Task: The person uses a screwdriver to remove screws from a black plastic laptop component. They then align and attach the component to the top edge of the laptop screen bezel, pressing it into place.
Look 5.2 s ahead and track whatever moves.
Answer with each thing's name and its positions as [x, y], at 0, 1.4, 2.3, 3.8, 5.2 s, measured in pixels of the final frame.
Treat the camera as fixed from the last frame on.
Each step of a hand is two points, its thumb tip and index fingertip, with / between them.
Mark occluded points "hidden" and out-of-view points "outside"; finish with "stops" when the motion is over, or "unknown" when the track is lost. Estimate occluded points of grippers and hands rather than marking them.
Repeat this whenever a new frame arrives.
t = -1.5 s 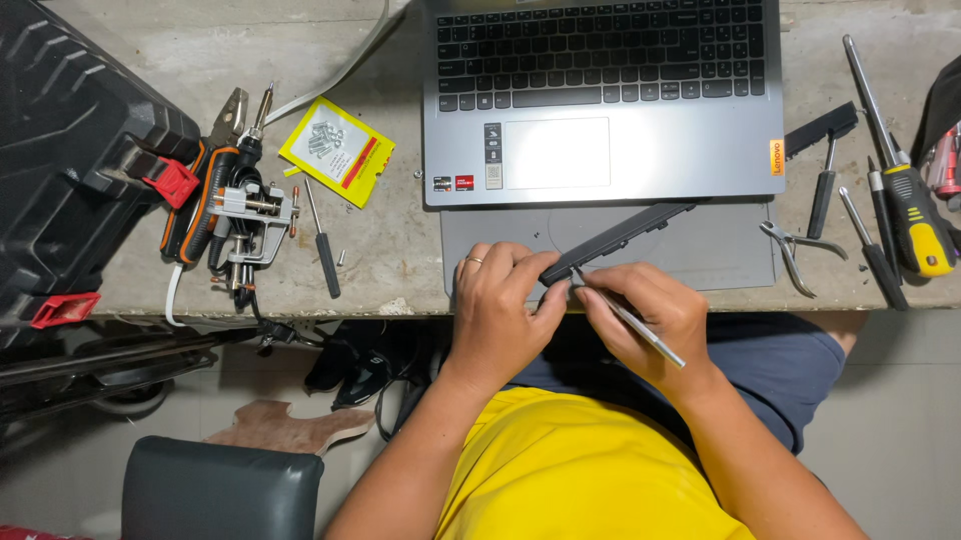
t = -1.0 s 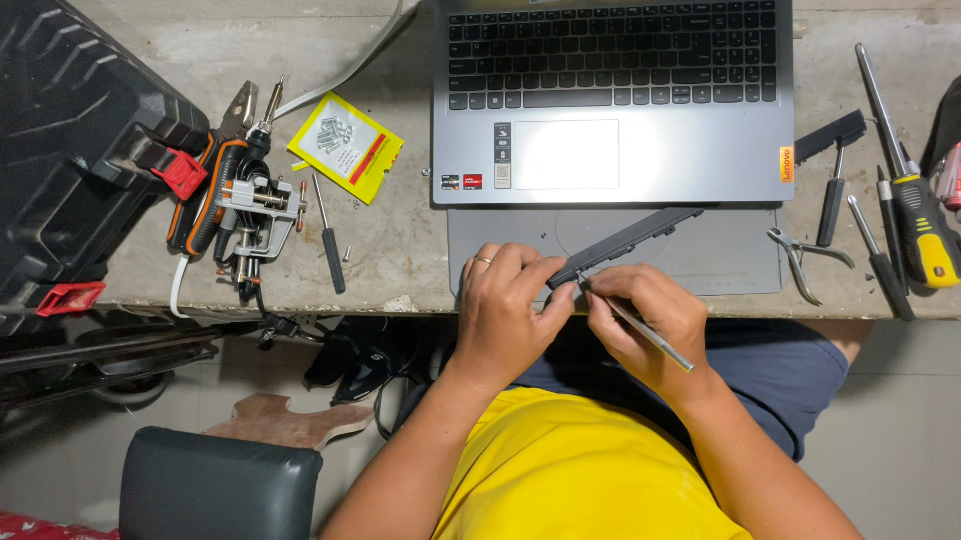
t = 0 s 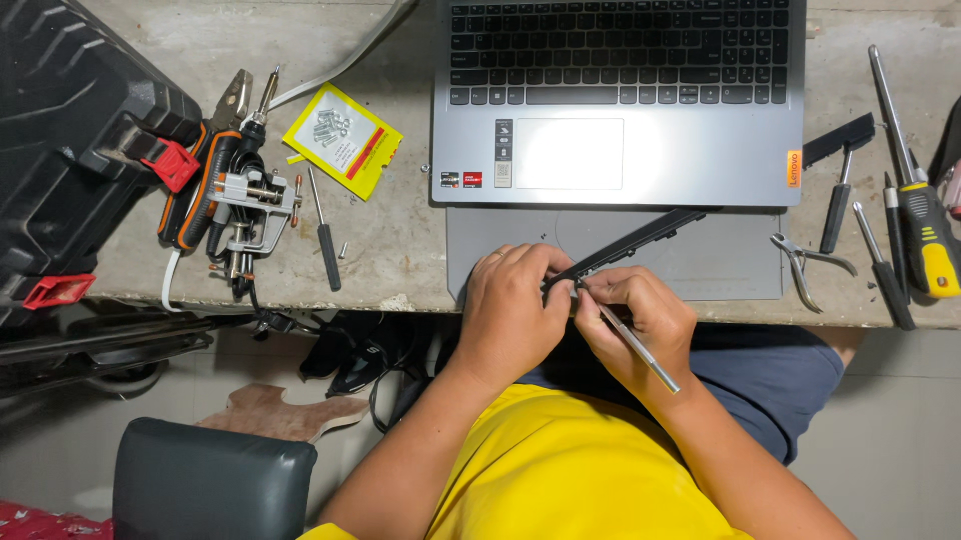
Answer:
silver craft knife: [631, 339] [637, 320] [633, 312] [613, 341] [603, 347]

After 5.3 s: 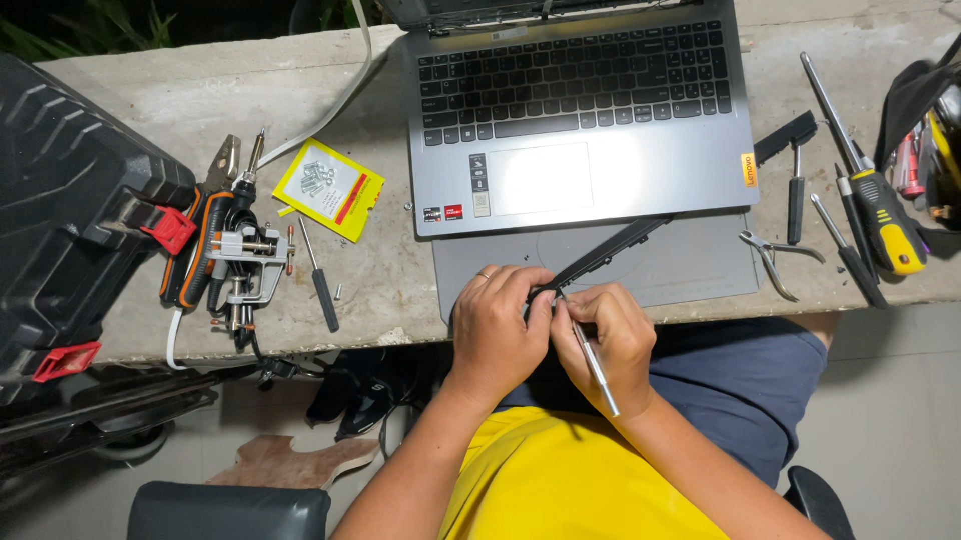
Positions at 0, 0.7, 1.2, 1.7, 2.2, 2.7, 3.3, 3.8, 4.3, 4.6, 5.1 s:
silver craft knife: [589, 357] [591, 353] [590, 360] [618, 353] [606, 348] [602, 346] [595, 352] [604, 358] [623, 350] [636, 345] [623, 352]

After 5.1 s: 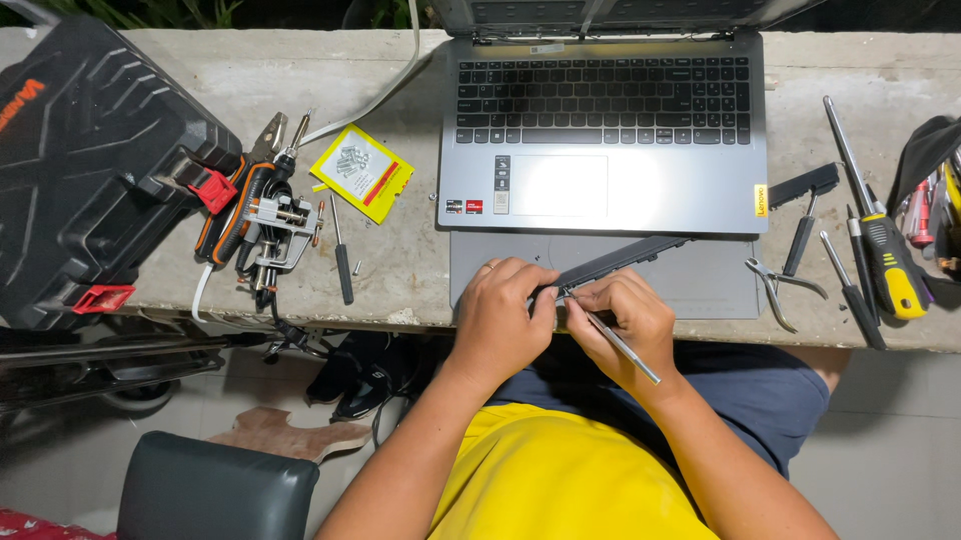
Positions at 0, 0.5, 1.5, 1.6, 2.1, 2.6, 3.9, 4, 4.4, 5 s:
long black plastic hinge cover strip: [682, 240] [684, 238] [685, 240] [686, 240] [684, 251] [744, 283] [716, 264] [713, 265] [728, 263] [739, 240]
silver craft knife: [614, 339] [607, 342] [734, 338] [767, 316] [813, 270] [829, 241] stops
small metal cutting pliers: [778, 285] [778, 285] [778, 285] [778, 285] [778, 285] [782, 288] [814, 271] [803, 253] [785, 253] [796, 289]
left hand: [551, 291]/[558, 277] [551, 289]/[558, 276] [553, 295]/[563, 278] [555, 294]/[565, 283] [557, 313]/[555, 316] [616, 363]/[620, 359] [597, 343]/[602, 344] [598, 346]/[601, 346] [616, 353]/[616, 350] [619, 342]/[625, 338]
right hand: [568, 298]/[586, 314] [568, 296]/[589, 317] [690, 274]/[688, 275] [746, 264]/[744, 269] [848, 273]/[840, 220] [784, 303]/[797, 277] [804, 258]/[826, 282] [792, 244]/[814, 258] [774, 252]/[789, 265] [783, 278]/[799, 305]

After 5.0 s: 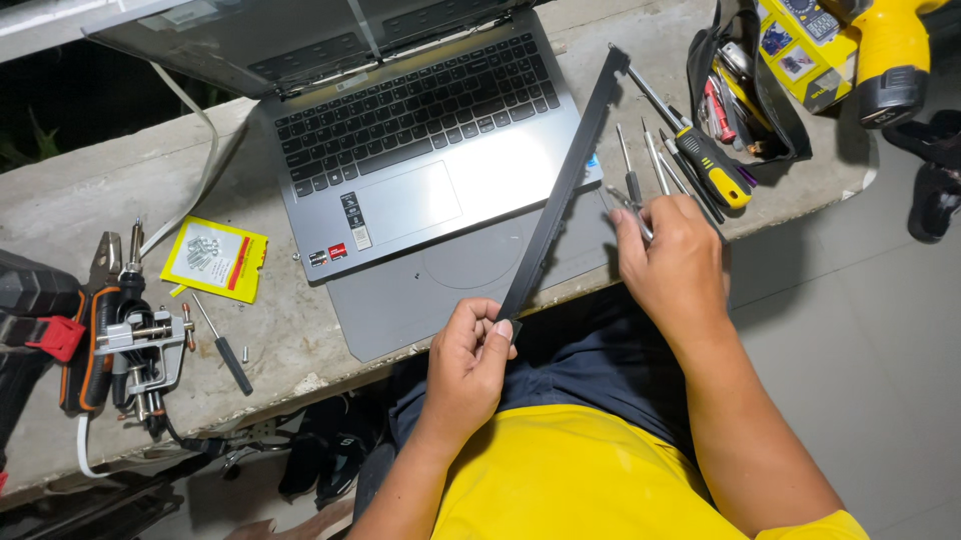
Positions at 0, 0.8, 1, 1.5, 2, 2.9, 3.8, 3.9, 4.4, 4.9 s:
long black plastic hinge cover strip: [562, 195] [507, 182] [488, 203] [486, 216] [486, 218] [505, 227] [532, 226] [529, 228] [531, 213] [528, 187]
small metal cutting pliers: [637, 218] [506, 335] [494, 334] [480, 329] [480, 328] [484, 332] stops
left hand: [500, 326]/[505, 320] [444, 322]/[454, 311] [440, 333]/[450, 320] [436, 338]/[444, 324] [433, 337]/[443, 325] [437, 340]/[451, 327] [445, 342]/[467, 345] [448, 339]/[468, 344] [454, 332]/[471, 331] [454, 341]/[460, 338]
right hand: [619, 213]/[643, 230] [492, 334]/[480, 337] [483, 334]/[469, 335] [478, 327]/[461, 329] [480, 328]/[466, 332] [484, 329]/[469, 333] [490, 333]/[482, 341] [490, 333]/[484, 339] [489, 330]/[480, 333] [481, 331]/[476, 334]

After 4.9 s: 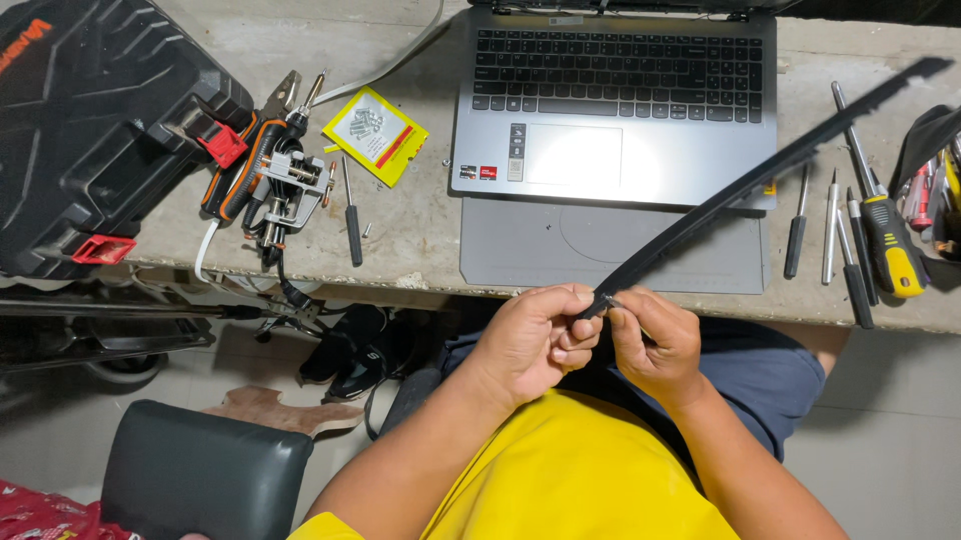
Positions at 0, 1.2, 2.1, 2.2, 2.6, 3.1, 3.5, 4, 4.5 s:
long black plastic hinge cover strip: [746, 186] [765, 205] [749, 221] [751, 233] [786, 227] [759, 232] [785, 228] [788, 227] [799, 201]
left hand: [589, 303]/[595, 303] [590, 311]/[603, 319] [589, 316]/[598, 325] [589, 321]/[599, 327] [596, 316]/[607, 324] [585, 306]/[598, 313] [597, 299]/[612, 306] [602, 298]/[618, 302] [612, 304]/[622, 312]
right hand: [617, 305]/[605, 307] [632, 316]/[620, 328] [621, 319]/[609, 337] [623, 321]/[613, 341] [627, 325]/[630, 344] [623, 315]/[607, 316] [624, 314]/[612, 316] [633, 311]/[620, 313] [638, 319]/[626, 320]

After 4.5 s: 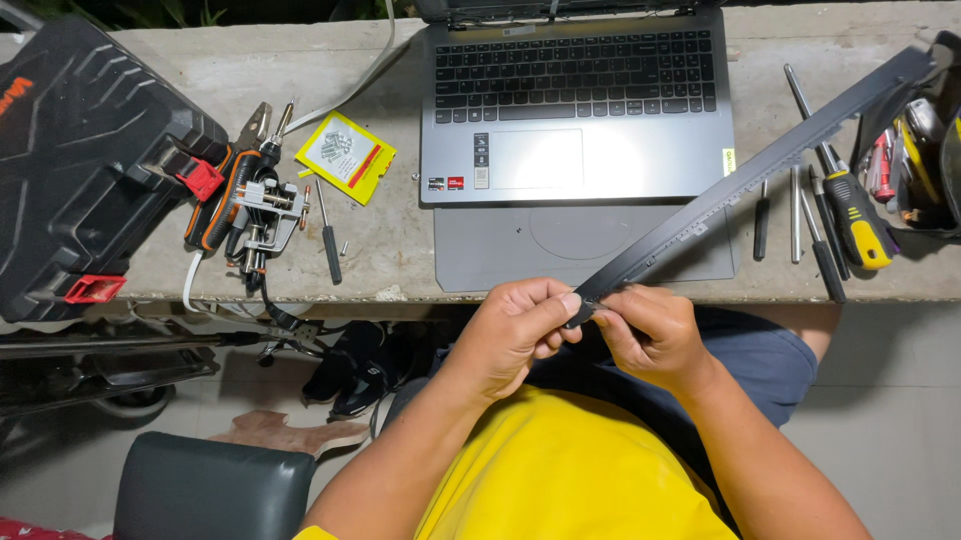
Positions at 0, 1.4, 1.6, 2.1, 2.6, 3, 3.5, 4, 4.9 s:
long black plastic hinge cover strip: [736, 186] [689, 161] [682, 157] [655, 156] [680, 162] [656, 165] [613, 163] [663, 215] [612, 177]
small metal cutting pliers: [599, 307] [603, 309] [603, 312] [604, 309] [610, 315] [612, 313] [616, 324] [619, 334] [567, 359]
left hand: [573, 300]/[584, 308] [580, 303]/[593, 312] [577, 308]/[587, 318] [581, 308]/[590, 318] [591, 311]/[604, 328] [585, 314]/[599, 322] [597, 324]/[605, 330] [586, 332]/[592, 346] [536, 299]/[552, 304]
right hand: [603, 313]/[593, 315] [607, 304]/[591, 323] [605, 308]/[591, 321] [611, 306]/[592, 323] [613, 310]/[595, 329] [617, 314]/[597, 319] [623, 321]/[601, 326] [639, 331]/[604, 333] [568, 331]/[557, 323]

